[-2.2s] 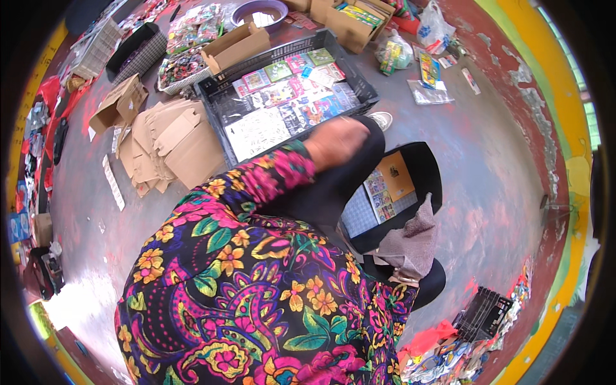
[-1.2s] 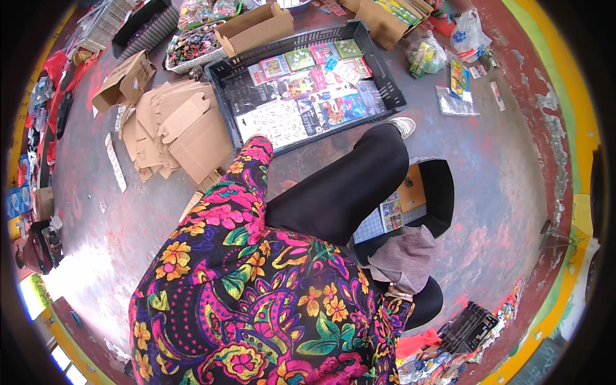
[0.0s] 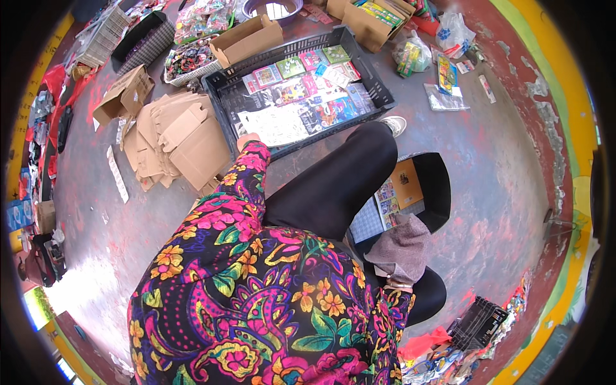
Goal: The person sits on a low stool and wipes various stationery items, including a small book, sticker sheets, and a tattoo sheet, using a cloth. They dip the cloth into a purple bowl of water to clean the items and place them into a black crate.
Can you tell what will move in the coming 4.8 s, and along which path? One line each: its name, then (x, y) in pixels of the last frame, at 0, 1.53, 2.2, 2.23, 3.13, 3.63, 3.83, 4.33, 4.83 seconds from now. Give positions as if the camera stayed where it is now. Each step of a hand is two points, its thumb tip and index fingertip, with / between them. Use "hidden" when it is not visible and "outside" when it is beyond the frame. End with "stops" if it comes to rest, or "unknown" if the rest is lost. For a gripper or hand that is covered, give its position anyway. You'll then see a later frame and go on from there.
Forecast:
tattoo sheet packet: (273, 125) (385, 179) (368, 191) (366, 190) (375, 180) (374, 173) (377, 171) (401, 223) (352, 202)
mauve cleaning cloth: (400, 248) (454, 223) (406, 198) (406, 197) (488, 223) (411, 162) (424, 172) (469, 235) (391, 182)
left hand: (259, 143)/(254, 142) (341, 180)/(349, 164) (328, 191)/(335, 174) (325, 191)/(333, 174) (323, 181)/(330, 162) (331, 176)/(337, 158) (333, 176)/(338, 157) (354, 189)/(378, 189) (342, 160)/(353, 146)
right hand: (401, 230)/(405, 218) (417, 212)/(436, 206) (370, 176)/(398, 158) (362, 181)/(390, 160) (462, 216)/(455, 209) (376, 187)/(394, 169) (406, 179)/(410, 176) (483, 248)/(483, 234) (399, 189)/(400, 180)

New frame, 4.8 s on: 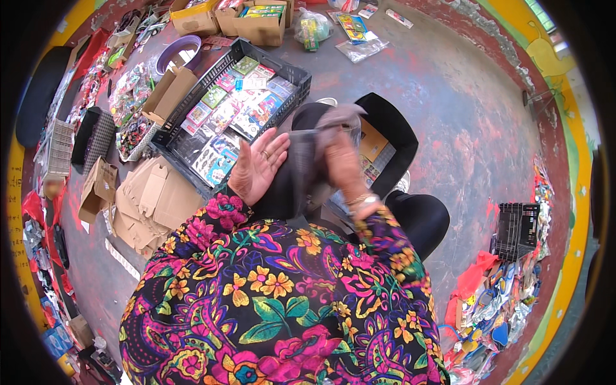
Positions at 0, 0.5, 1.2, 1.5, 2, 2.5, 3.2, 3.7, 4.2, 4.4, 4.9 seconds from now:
tattoo sheet packet: (289, 173) (310, 166) (295, 155) (312, 137) (355, 179) (370, 141) (397, 105) (388, 107) (392, 160) (376, 150) (385, 166)
mauve cleaning cloth: (325, 140) (321, 114) (383, 126) (422, 133) (398, 152) (417, 173) (391, 159) (433, 129) (435, 112) (410, 118) (440, 122)
left hand: (258, 143)/(274, 129) (310, 151)/(323, 151) (216, 125)/(249, 117) (265, 105)/(295, 107) (386, 163)/(392, 170) (353, 79)/(382, 102) (378, 81)/(392, 86) (368, 65)/(389, 72) (398, 105)/(424, 128) (380, 79)/(412, 99) (397, 122)/(411, 122)
right hand: (335, 141)/(334, 134) (332, 128)/(323, 118) (403, 123)/(398, 111) (438, 140)/(430, 118) (378, 164)/(392, 137) (417, 150)/(423, 155) (432, 125)/(419, 137) (426, 150)/(432, 129) (421, 120)/(430, 105) (383, 130)/(391, 109) (417, 118)/(431, 103)

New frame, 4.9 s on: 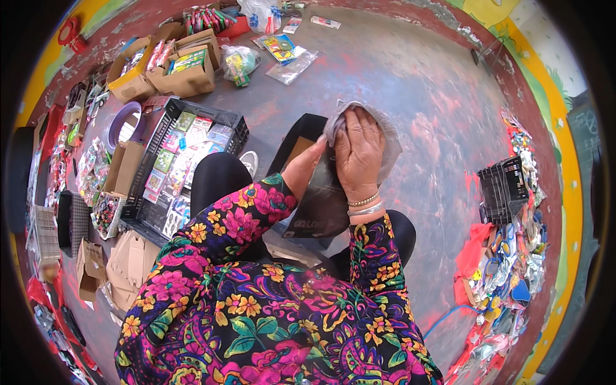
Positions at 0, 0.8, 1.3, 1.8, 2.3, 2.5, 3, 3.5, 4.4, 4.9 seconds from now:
tattoo sheet packet: (325, 188) (333, 109) (306, 123) (268, 90) (292, 97) (281, 94) (326, 135) (309, 163) (290, 214) (287, 216)
mauve cleaning cloth: (366, 125) (332, 134) (378, 157) (321, 172) (343, 165) (368, 162) (353, 121) (408, 178) (376, 199) (373, 199)
left hand: (322, 142)/(340, 135) (288, 119)/(316, 118) (258, 87)/(289, 83) (216, 82)/(241, 68) (274, 93)/(294, 86) (276, 93)/(294, 87) (310, 126)/(337, 131) (300, 155)/(305, 155) (280, 231)/(279, 229) (273, 243)/(271, 239)
right hand: (339, 131)/(350, 110) (302, 162)/(303, 134) (398, 136)/(383, 129) (339, 147)/(325, 140) (358, 141)/(357, 137) (388, 141)/(385, 136) (354, 129)/(360, 112) (430, 156)/(420, 150) (399, 180)/(390, 171) (395, 178)/(385, 170)

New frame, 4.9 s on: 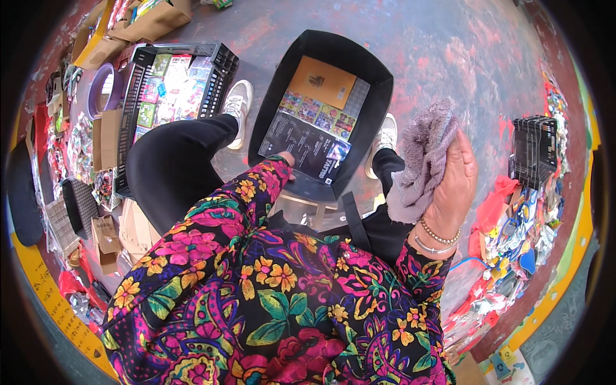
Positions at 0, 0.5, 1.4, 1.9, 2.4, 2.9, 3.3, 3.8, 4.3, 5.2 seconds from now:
mauve cleaning cloth: (422, 159) (418, 170) (401, 127) (264, 106) (34, 249) (74, 133) (81, 90) (72, 89) stops
left hand: (290, 175)/(289, 170) (319, 170)/(338, 162) (376, 118)/(377, 115) (314, 75)/(322, 66) (132, 104)/(135, 84) (121, 96)/(121, 97) (120, 81)/(121, 79) (125, 86)/(123, 86) (136, 93)/(122, 92) (135, 90)/(136, 88)
right hand: (452, 135)/(439, 119) (450, 144)/(437, 127) (437, 100)/(418, 88) (337, 71)/(325, 59) (308, 78)/(300, 74) (233, 102)/(232, 84) (228, 94)/(239, 93) (219, 94)/(230, 95) stops

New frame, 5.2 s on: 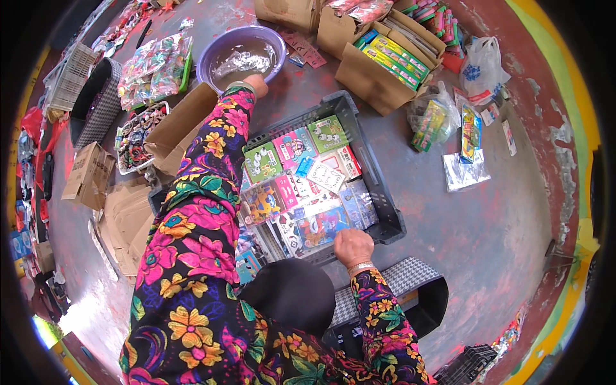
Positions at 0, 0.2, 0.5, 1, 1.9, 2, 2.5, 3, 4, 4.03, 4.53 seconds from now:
purple plastic bowl: (242, 61) (241, 67) (255, 72) (248, 77) (258, 70) (260, 66) (306, 46) (439, 161) (465, 304) (463, 310) (422, 358)
left hand: (260, 87)/(261, 83) (263, 93)/(264, 90) (264, 109)/(269, 104) (248, 108)/(249, 107) (261, 100)/(264, 98) (258, 98)/(258, 95) (262, 78)/(260, 74) (400, 172)/(399, 165) (447, 307)/(448, 304) (444, 313)/(445, 311) (434, 343)/(433, 335)
right hand: (341, 232)/(345, 238) (340, 231)/(344, 237) (341, 229)/(344, 237) (337, 230)/(342, 236) (337, 230)/(341, 238) (336, 230)/(341, 237) (332, 230)/(334, 232) (350, 280)/(352, 271) (449, 339)/(450, 333) (445, 345)/(447, 339) (398, 379)/(400, 379)

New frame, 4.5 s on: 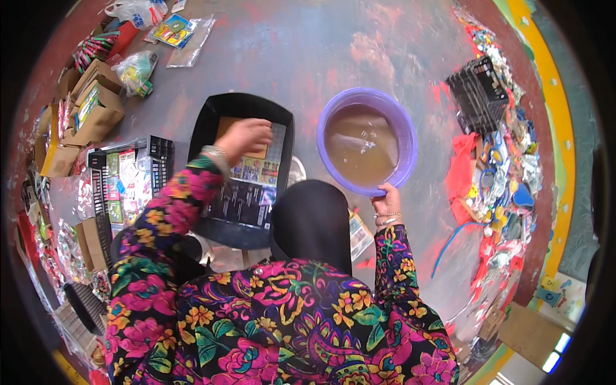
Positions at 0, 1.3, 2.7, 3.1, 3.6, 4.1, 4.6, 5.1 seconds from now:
mauve cleaning cloth: (358, 142) (357, 160) (376, 194) (370, 187) (389, 185) (401, 181) (401, 183) (403, 175)
purple plastic bowl: (367, 141) (361, 173) stops
left hand: (266, 128)/(270, 124) (198, 220)/(199, 212) (221, 219)/(222, 207) (226, 216)/(226, 207) (230, 215)/(230, 205) (229, 214)/(229, 205) (228, 221)/(228, 211) (228, 222)/(228, 211)
right hand: (378, 184)/(382, 182) (360, 170)/(380, 166) (381, 182)/(389, 178) (384, 197)/(394, 187) (405, 190)/(403, 188) (418, 179)/(413, 175) (417, 185)/(412, 186) (411, 175)/(414, 168)

